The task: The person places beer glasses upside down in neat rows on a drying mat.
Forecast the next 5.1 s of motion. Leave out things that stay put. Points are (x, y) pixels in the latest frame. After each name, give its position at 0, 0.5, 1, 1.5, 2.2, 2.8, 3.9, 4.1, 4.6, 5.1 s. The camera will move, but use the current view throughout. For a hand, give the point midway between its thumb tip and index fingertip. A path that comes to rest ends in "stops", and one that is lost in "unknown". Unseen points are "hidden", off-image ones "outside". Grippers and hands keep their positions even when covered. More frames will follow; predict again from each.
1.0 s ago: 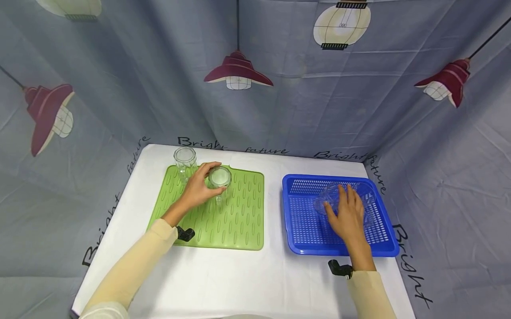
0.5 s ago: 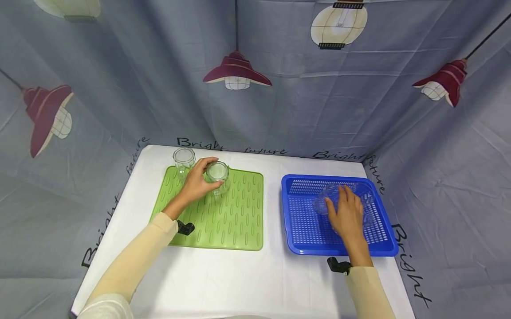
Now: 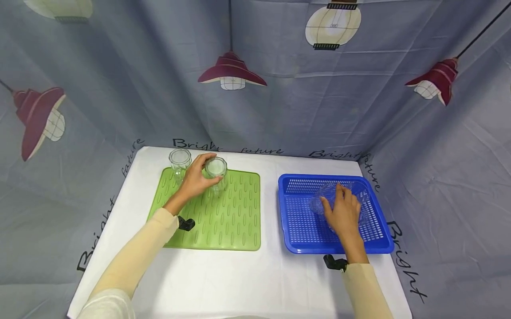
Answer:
left hand: (225, 166) (223, 163) (224, 160) (219, 157) (209, 166) (175, 184) (161, 204) stops

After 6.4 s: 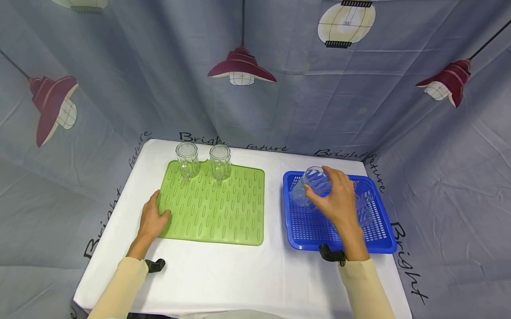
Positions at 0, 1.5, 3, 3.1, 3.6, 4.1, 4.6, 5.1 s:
clear glass beer mug: (311, 186) (281, 187) (265, 187) (263, 187) (256, 190) (252, 190) (249, 191) (249, 192)
left hand: (168, 199) (179, 197) (218, 194) (220, 193) (233, 193) (245, 198) (250, 199) (250, 201)
right hand: (321, 177) (289, 176) (272, 179) (269, 180) (262, 182) (257, 182) stops

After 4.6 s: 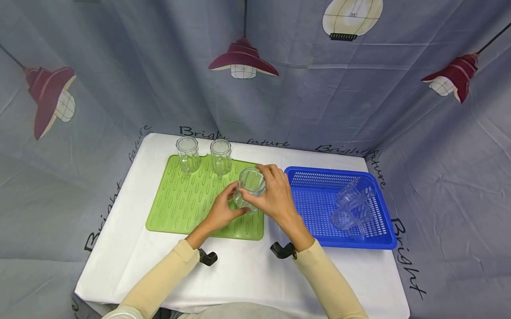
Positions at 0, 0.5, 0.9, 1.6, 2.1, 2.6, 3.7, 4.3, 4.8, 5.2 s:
clear glass beer mug: (250, 187) (249, 188) (248, 189) (249, 190) (248, 190) (251, 190) (239, 194) (242, 191) (247, 185) (250, 178)
left hand: (251, 195) (251, 197) (247, 196) (243, 196) (242, 194) (243, 194) (248, 187) (251, 185) (256, 179) (259, 172)
right hand: (255, 178) (255, 180) (256, 180) (266, 180) (270, 179) (275, 180) (277, 186) (293, 190) (319, 194) (349, 200)

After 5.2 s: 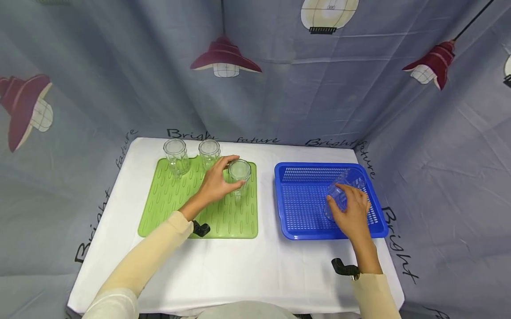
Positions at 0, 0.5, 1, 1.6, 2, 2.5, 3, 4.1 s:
clear glass beer mug: (240, 176) (240, 170) (243, 167) (242, 163) (242, 162) stops
left hand: (248, 170) (249, 165) (252, 162) (251, 156) (252, 153) (254, 151) (249, 152) (200, 167)
right hand: (339, 192) (356, 197) stops

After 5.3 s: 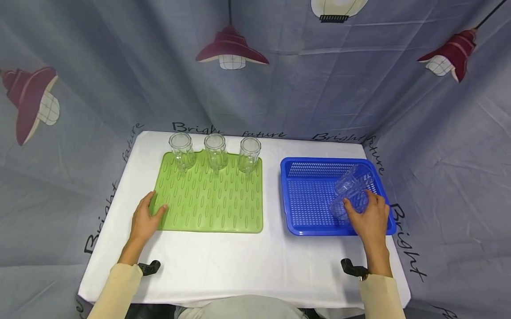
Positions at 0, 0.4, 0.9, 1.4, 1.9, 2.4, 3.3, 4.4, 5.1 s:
clear glass beer mug: (349, 205) (349, 205) (347, 204) (339, 202) (332, 200) (325, 192) (310, 180) (286, 173) (270, 174)
left hand: (165, 197) (165, 199) (164, 199) (164, 199) (165, 199) (165, 199) (165, 198) (170, 196) (190, 195)
right hand: (365, 195) (364, 196) (362, 196) (353, 193) (344, 190) (336, 184) (321, 172) (294, 165) (276, 167)

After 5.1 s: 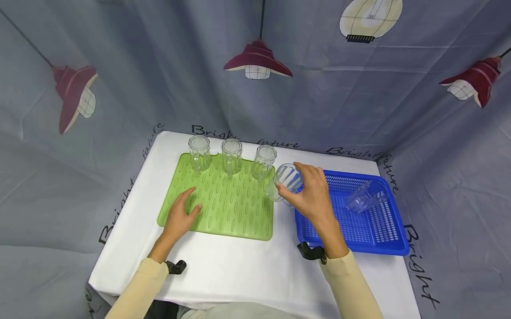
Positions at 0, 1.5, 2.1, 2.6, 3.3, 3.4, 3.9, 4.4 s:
clear glass beer mug: (285, 182) (259, 193) (252, 200) stops
left hand: (204, 196) (251, 205) (256, 209) (256, 210) (252, 208) (251, 208) (250, 207) (249, 203)
right hand: (292, 175) (264, 187) (257, 195) (257, 195) (261, 192) (261, 192) (266, 189) (275, 185)

